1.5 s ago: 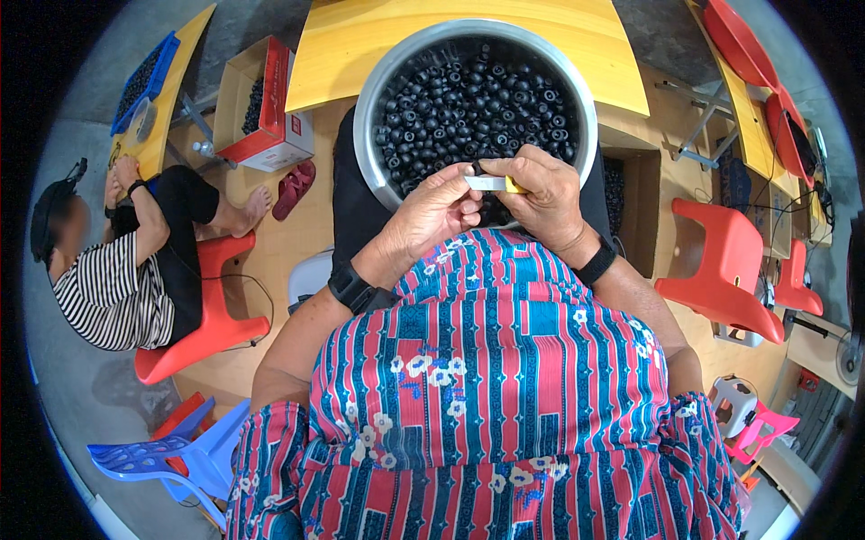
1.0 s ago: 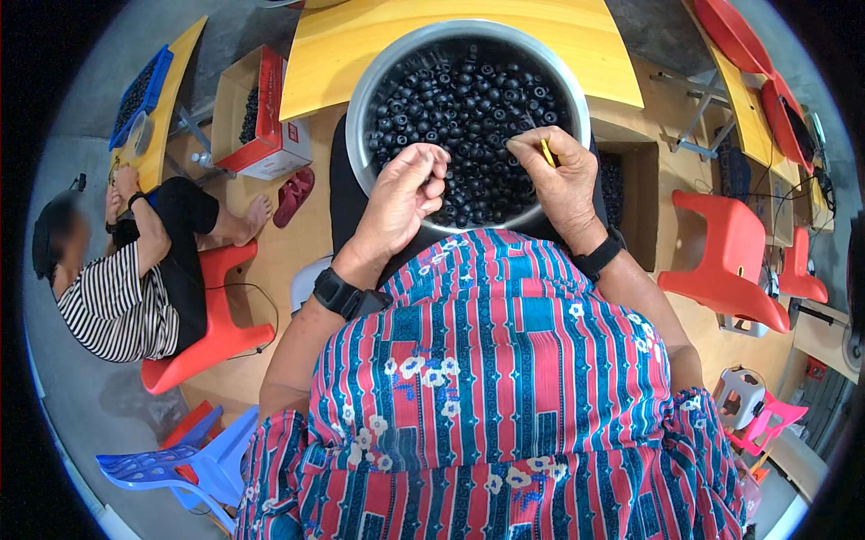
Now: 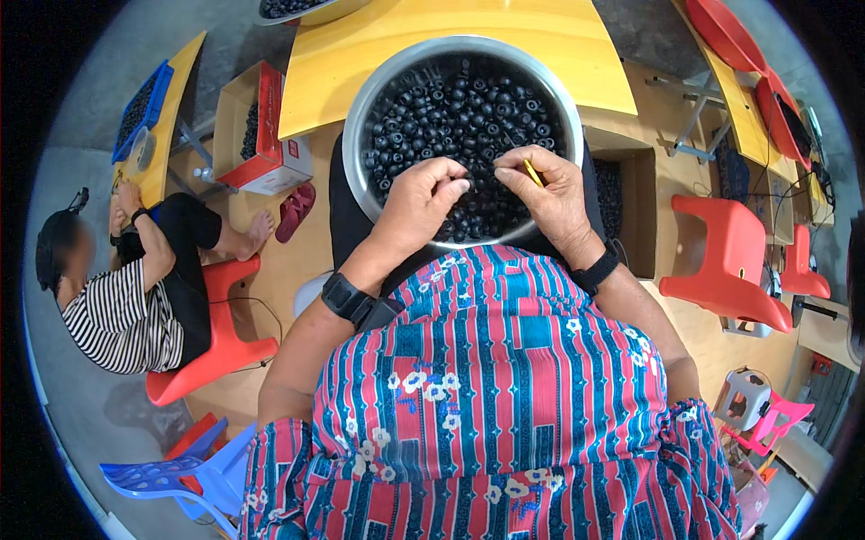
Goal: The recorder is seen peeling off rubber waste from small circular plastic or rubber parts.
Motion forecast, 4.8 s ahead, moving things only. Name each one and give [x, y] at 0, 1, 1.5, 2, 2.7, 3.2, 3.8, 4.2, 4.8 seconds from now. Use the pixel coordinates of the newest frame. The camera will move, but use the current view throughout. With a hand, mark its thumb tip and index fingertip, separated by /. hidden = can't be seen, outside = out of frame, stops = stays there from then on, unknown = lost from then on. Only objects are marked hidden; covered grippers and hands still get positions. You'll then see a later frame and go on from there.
small knife with yellow handle: [530, 169] [498, 190] [488, 198] [489, 186] [489, 169] [484, 182] [484, 199] stops
small round black rubber part: hidden [479, 196] [462, 189] stops
left hand: [465, 184]/[462, 179] [462, 190]/[480, 196] [454, 185]/[467, 189] stops
right hand: [501, 174]/[501, 165] [480, 206]/[476, 188] [486, 208]/[490, 193] unknown

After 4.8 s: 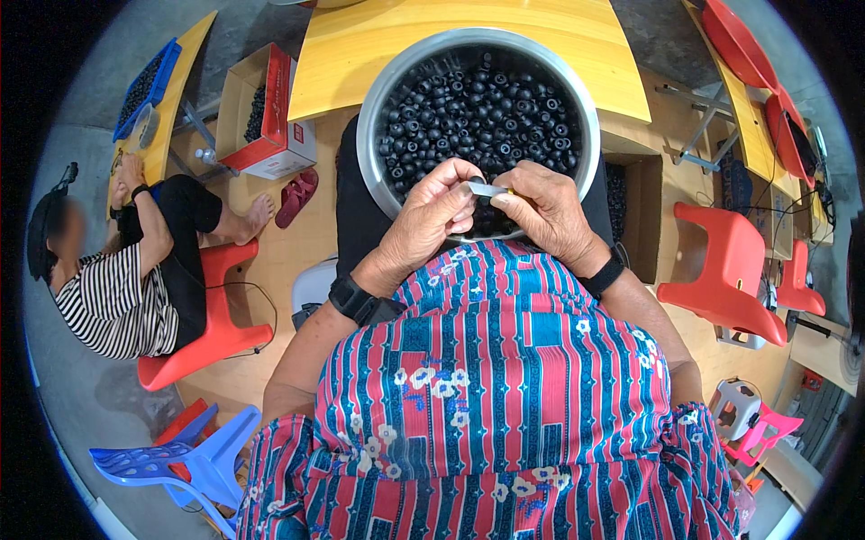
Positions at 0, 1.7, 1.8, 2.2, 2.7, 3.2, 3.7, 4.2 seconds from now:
small knife with yellow handle: [497, 190] [526, 181] [524, 181] [514, 204] [564, 161] [554, 169] [521, 183] [514, 183]
left hand: [467, 181]/[481, 183] [469, 183]/[480, 174] [470, 184]/[481, 174] [471, 179]/[479, 180] [478, 180]/[477, 175] [474, 185]/[472, 167] [473, 180]/[480, 176] [474, 183]/[494, 182]
right hand: [495, 203]/[497, 192] [501, 188]/[502, 172] [500, 189]/[500, 171] [504, 201]/[498, 186] [536, 155]/[536, 158] [524, 168]/[529, 167] [494, 199]/[494, 169] [492, 198]/[493, 173]

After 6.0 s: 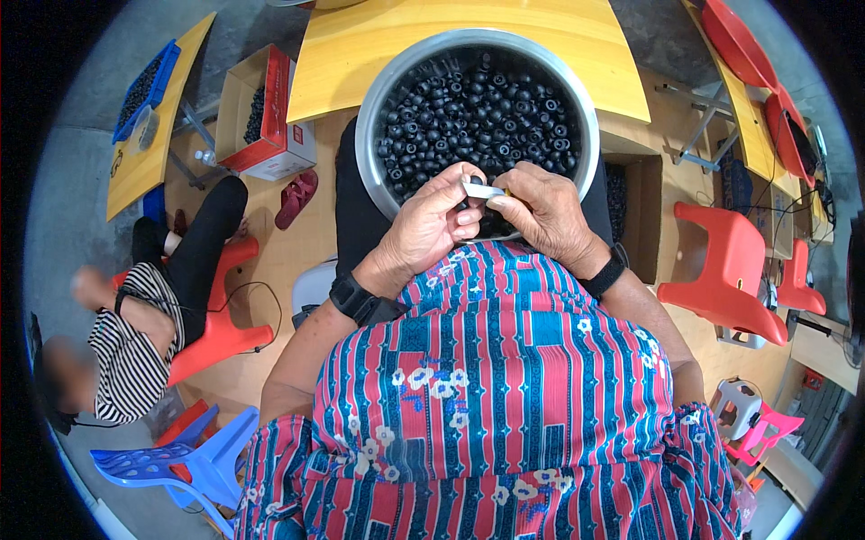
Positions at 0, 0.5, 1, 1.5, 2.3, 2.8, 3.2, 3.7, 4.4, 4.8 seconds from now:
small knife with yellow handle: [495, 193] [508, 163] [500, 193] [499, 195] [516, 187] [528, 174] [503, 199] [500, 198] [500, 186] [524, 148]
small round black rubber part: [477, 190] [479, 196] [476, 184] [477, 185] [490, 191] [490, 195] [478, 188] [480, 188] [475, 186] [444, 182]
right hand: [492, 204]/[500, 193] [508, 174]/[515, 177] [499, 202]/[504, 194] [493, 208]/[503, 196] [489, 201]/[489, 177] [500, 182]/[500, 179] [498, 212]/[505, 201] [494, 211]/[504, 197] [497, 196]/[508, 191] [528, 161]/[526, 170]

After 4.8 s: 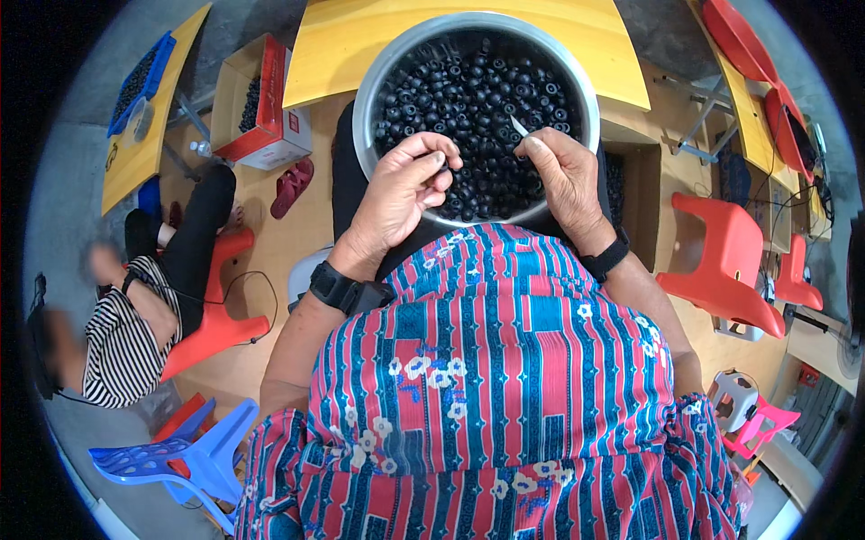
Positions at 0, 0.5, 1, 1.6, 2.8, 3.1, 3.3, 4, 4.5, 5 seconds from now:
small knife with yellow handle: [523, 131] [519, 135] [515, 135] [524, 161] [504, 171] [496, 175] [495, 177] [494, 175] [502, 143] [511, 166]
small round black rubber part: hidden hidden hidden [443, 166] [472, 164] [474, 166] [474, 166] [473, 166] [472, 167] [480, 167]
left hand: [442, 151]/[454, 150] [456, 199]/[465, 185] [458, 195]/[461, 184] [471, 168]/[469, 163] [461, 159]/[476, 161] stops
right hand: [528, 144]/[525, 154] [525, 147]/[520, 156] [521, 149]/[518, 156] [498, 176]/[499, 156] [500, 181]/[501, 172] [492, 186]/[496, 178] [492, 189]/[495, 181] [491, 185]/[497, 178] [508, 156]/[510, 157] [488, 180]/[487, 151]

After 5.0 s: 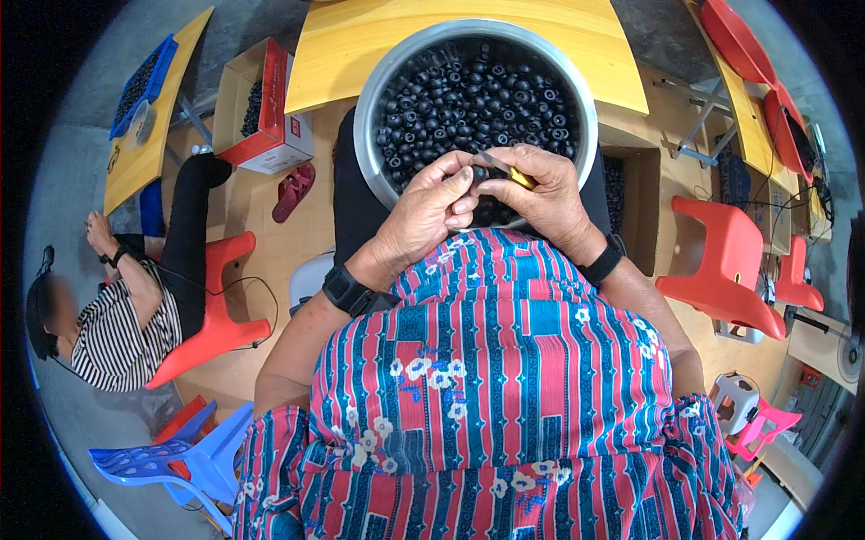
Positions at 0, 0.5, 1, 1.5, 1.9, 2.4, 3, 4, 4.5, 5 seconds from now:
small knife with yellow handle: [511, 171] [532, 165] [534, 159] [532, 161] [528, 165] [514, 173] [496, 180] [494, 178] [494, 150] [502, 178]
small round black rubber part: [480, 173] [462, 161] hidden hidden hidden hidden hidden hidden hidden hidden
small round black rubber part: hidden hidden hidden [458, 205] [474, 170] [487, 176] [472, 167] [473, 168] [471, 170] [473, 182]
left hand: [466, 168]/[481, 169] [446, 156]/[469, 156] [453, 210]/[464, 192] [450, 213]/[459, 198] [465, 169]/[483, 169] [473, 172]/[482, 178] [459, 162]/[473, 170] [460, 166]/[475, 172] [460, 166]/[476, 173] [457, 162]/[474, 164]
right hand: [488, 185]/[487, 156] [499, 175]/[503, 165] [507, 166]/[510, 160] [506, 165]/[506, 159] [499, 175]/[501, 153] [490, 190]/[489, 162] [491, 192]/[496, 182] [489, 189]/[499, 182] [502, 165]/[504, 163] [487, 192]/[478, 154]

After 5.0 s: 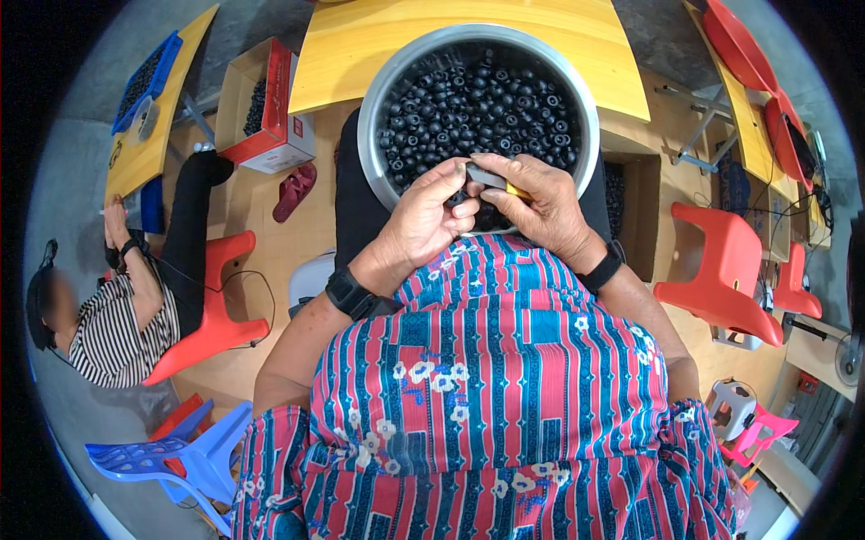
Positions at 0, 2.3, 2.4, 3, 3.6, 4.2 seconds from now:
small knife with yellow handle: [503, 184] [537, 151] [537, 151] [535, 153] [514, 175] [510, 176]
small round black rubber part: hidden hidden hidden [464, 174] [484, 178] [486, 184]
left hand: [459, 166]/[476, 169] [458, 209]/[469, 192] [460, 206]/[471, 188] [478, 185]/[480, 178] [467, 171]/[482, 173] [475, 174]/[494, 183]
right hand: [488, 197]/[480, 159] [519, 155]/[517, 137] [519, 156]/[517, 137] [516, 159]/[516, 143] [490, 191]/[491, 162] [490, 193]/[490, 171]

